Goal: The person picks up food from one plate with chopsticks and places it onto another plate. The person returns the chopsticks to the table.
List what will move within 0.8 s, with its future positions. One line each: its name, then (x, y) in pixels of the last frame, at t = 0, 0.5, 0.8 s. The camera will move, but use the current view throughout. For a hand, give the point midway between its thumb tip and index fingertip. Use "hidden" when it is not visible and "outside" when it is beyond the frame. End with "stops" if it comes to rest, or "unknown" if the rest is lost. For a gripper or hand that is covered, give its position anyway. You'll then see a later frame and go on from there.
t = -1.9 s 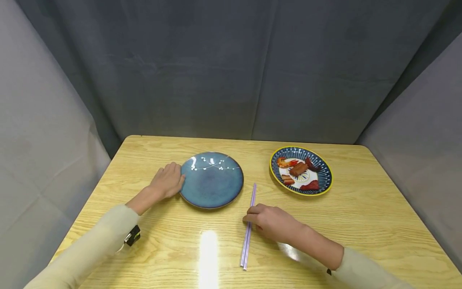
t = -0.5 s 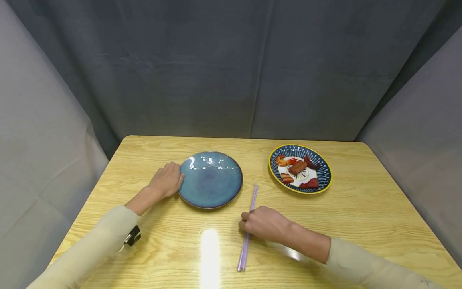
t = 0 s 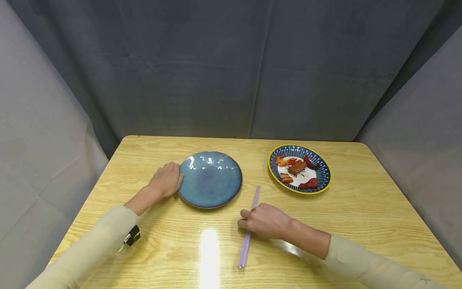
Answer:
pair of purple chopsticks: (250, 224) (268, 202) (278, 181)
right hand: (255, 222) (266, 197) (274, 182)

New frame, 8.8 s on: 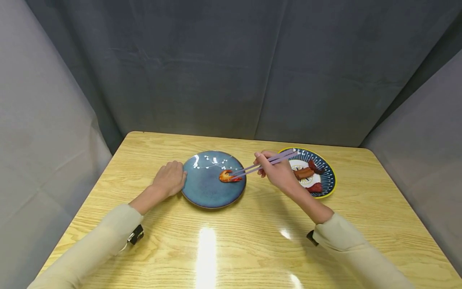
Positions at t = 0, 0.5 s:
pair of purple chopsticks: (262, 165) (284, 160)
right hand: (261, 159) (279, 155)

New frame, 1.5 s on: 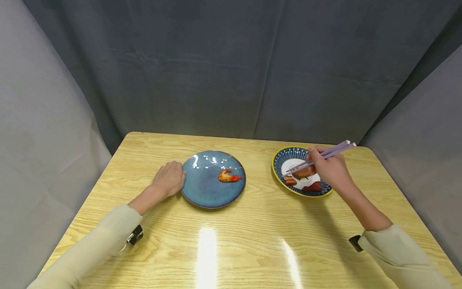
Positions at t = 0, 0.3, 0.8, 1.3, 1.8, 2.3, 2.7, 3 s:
pair of purple chopsticks: (318, 159) (320, 161) (321, 161) (318, 163) (319, 161) (316, 159) (307, 158) (299, 158)
striped pork belly piece: (290, 181) (290, 181) (290, 181) (289, 180) (290, 178) (285, 174) (274, 173) (264, 174)
right hand: (313, 154) (316, 157) (317, 158) (315, 158) (316, 156) (314, 152) (304, 151) (296, 152)

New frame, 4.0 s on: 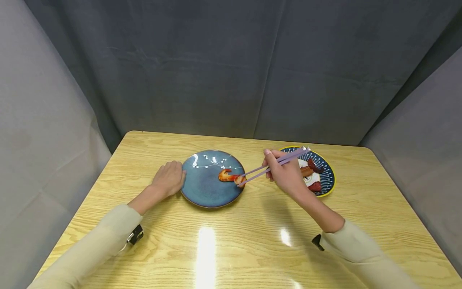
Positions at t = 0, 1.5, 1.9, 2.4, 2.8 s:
pair of purple chopsticks: (271, 166) (254, 172) (256, 170) (272, 164) (291, 160)
striped pork belly piece: (240, 181) (227, 187) stops
right hand: (270, 158) (251, 166) (253, 165) (270, 157) (286, 156)

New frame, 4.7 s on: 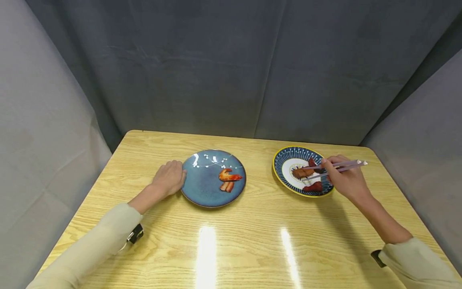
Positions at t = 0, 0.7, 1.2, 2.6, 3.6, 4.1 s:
pair of purple chopsticks: (331, 168) (330, 166) (330, 164) (327, 155) (318, 156) (304, 159)
brown rib piece: (303, 172) (301, 168) (300, 166) (297, 162) (281, 161) (265, 164)
right hand: (326, 164) (325, 159) (324, 157) (326, 149) (315, 149) (301, 152)

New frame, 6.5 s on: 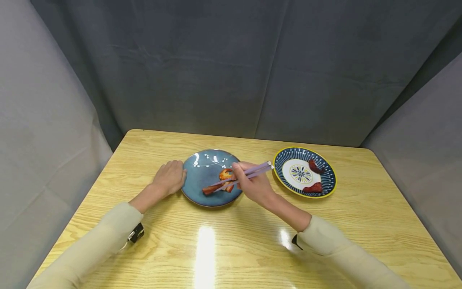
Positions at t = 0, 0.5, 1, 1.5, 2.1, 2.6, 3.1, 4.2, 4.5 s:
pair of purple chopsticks: (241, 177) (236, 177) (238, 177) (243, 177) (269, 169) (303, 160) (326, 156) (343, 160) (344, 161)
right hand: (241, 172) (236, 173) (237, 173) (243, 172) (268, 163) (300, 153) (321, 149) (342, 152) (343, 152)

